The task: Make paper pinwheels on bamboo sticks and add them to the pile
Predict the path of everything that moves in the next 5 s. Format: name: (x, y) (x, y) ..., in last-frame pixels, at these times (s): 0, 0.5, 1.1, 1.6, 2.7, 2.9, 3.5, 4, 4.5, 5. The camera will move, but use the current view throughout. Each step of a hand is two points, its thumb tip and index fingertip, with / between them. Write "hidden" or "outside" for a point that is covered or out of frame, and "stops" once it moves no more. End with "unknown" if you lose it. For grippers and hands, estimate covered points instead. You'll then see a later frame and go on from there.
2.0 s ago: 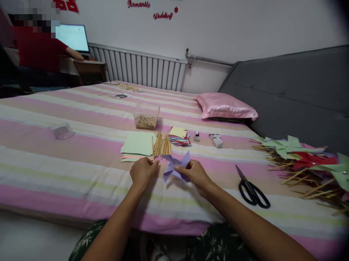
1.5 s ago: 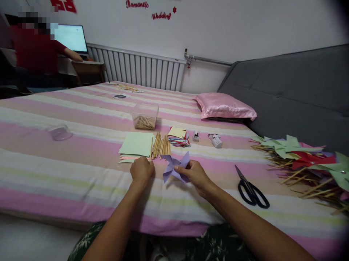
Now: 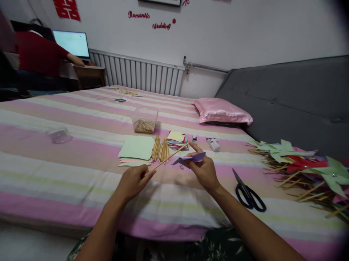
purple paper pinwheel: (190, 159) (185, 161) (174, 174) (173, 172) (173, 171) (173, 171) (171, 170) (170, 170) (170, 170) (173, 169)
bamboo stick: (171, 157) (165, 173) (164, 160) (166, 162) (168, 165) stops
left hand: (154, 170)/(146, 179) (160, 182)/(157, 195) (152, 169)/(154, 170) (150, 169)/(153, 162) (149, 171)/(153, 163) (149, 170)/(153, 164) (150, 170)/(152, 166) stops
right hand: (185, 159)/(183, 157) (183, 160)/(182, 153) (177, 171)/(174, 170) (179, 169)/(175, 168) (182, 170)/(180, 169) (182, 171)/(180, 170) (180, 171)/(179, 170) (178, 170)/(177, 169) (179, 169)/(177, 169) (177, 169)/(179, 167)

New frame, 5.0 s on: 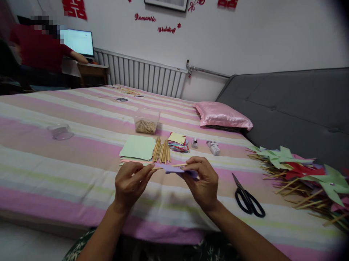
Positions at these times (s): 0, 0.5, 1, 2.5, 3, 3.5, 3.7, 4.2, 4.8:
purple paper pinwheel: (177, 170) (185, 168) (182, 164) (176, 150) (177, 152) (180, 156) (182, 156) (176, 154) (178, 162)
bamboo stick: (172, 167) (166, 168) (166, 168) (165, 165) (166, 165) (168, 168) (168, 169) (164, 166) (162, 170)
left hand: (152, 170)/(154, 165) (153, 170)/(156, 167) (157, 171)/(159, 169) (163, 171)/(166, 170) (162, 172)/(165, 172) (164, 174)/(168, 175) (164, 174)/(169, 175) (158, 172)/(162, 173) (156, 173)/(160, 176)
right hand: (181, 170)/(184, 168) (182, 167)/(188, 166) (182, 165)/(190, 158) (182, 164)/(186, 164) (184, 163)/(186, 157) (183, 164)/(181, 161) (183, 164)/(180, 165) (192, 158)/(190, 154) (186, 167)/(186, 163)

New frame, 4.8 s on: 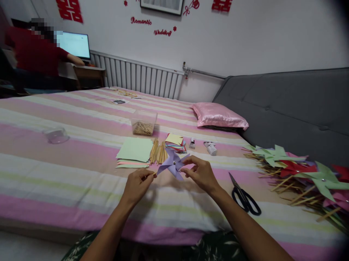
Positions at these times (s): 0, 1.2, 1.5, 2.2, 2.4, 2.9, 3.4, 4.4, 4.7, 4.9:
purple paper pinwheel: (174, 163) (177, 156) (172, 156) (174, 162) (176, 163) (179, 162) (178, 160) (175, 157) (174, 155) (176, 154)
bamboo stick: (158, 172) (164, 171) (159, 169) (162, 171) (163, 171) (166, 171) (166, 172) (163, 169) (163, 169) (165, 166)
left hand: (152, 175)/(157, 178) (162, 176)/(166, 178) (155, 173)/(159, 175) (154, 175)/(158, 179) (155, 176)/(159, 179) (159, 177)/(163, 180) (160, 177)/(164, 181) (159, 174)/(163, 176) stops
right hand: (182, 168)/(182, 164) (178, 165)/(176, 163) (183, 161)/(180, 163) (179, 171)/(181, 166) (178, 171)/(181, 167) (179, 170)/(182, 167) (178, 170)/(178, 167) (187, 160)/(190, 156) (182, 163)/(185, 159) (180, 166)/(182, 159)

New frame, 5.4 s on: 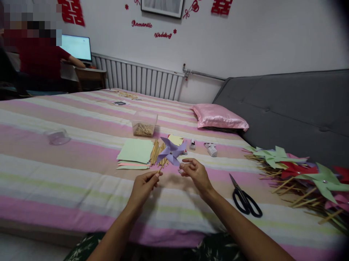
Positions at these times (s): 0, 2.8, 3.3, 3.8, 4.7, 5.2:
purple paper pinwheel: (172, 152) (281, 156) stops
right hand: (181, 164)/(183, 161) (261, 163)/(264, 165) unknown

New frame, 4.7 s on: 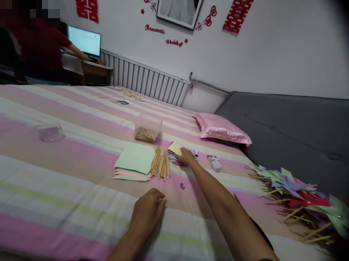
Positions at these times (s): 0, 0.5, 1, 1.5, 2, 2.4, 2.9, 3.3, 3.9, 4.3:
small stack of yellow and red paper squares: (176, 149) (177, 147) (202, 139) (210, 194) (213, 201) (216, 203) stops
red paper square: hidden (177, 146) (201, 136) (204, 184) (204, 189) (202, 187) (203, 188) (203, 187) (203, 186) (215, 174)
right hand: (176, 156)/(180, 151) (181, 152)/(183, 150) (201, 142)/(201, 142) (210, 187)/(208, 186) (207, 198)/(206, 182) (204, 201)/(201, 188) (202, 203)/(202, 192) (199, 201)/(202, 190) (208, 191)/(207, 196) (225, 177)/(218, 171)

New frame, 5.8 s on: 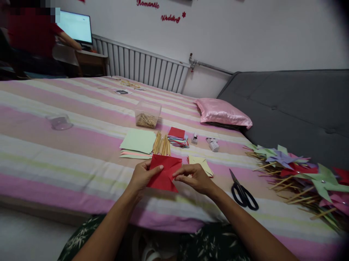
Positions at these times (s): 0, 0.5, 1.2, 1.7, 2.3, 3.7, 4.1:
red paper square: (165, 173) (167, 175) (168, 178) (168, 178) (169, 175) (158, 164) (160, 164)
left hand: (165, 166)/(164, 163) (169, 170)/(168, 168) (172, 175)/(170, 171) (171, 176)/(170, 171) (171, 173)/(169, 166) (163, 165)/(159, 162) (164, 166)/(160, 160)
right hand: (175, 178)/(172, 178) (172, 174)/(175, 177) (173, 176)/(176, 178) (173, 176)/(175, 178) (177, 166)/(177, 155) (167, 168)/(169, 172) (168, 168)/(172, 172)

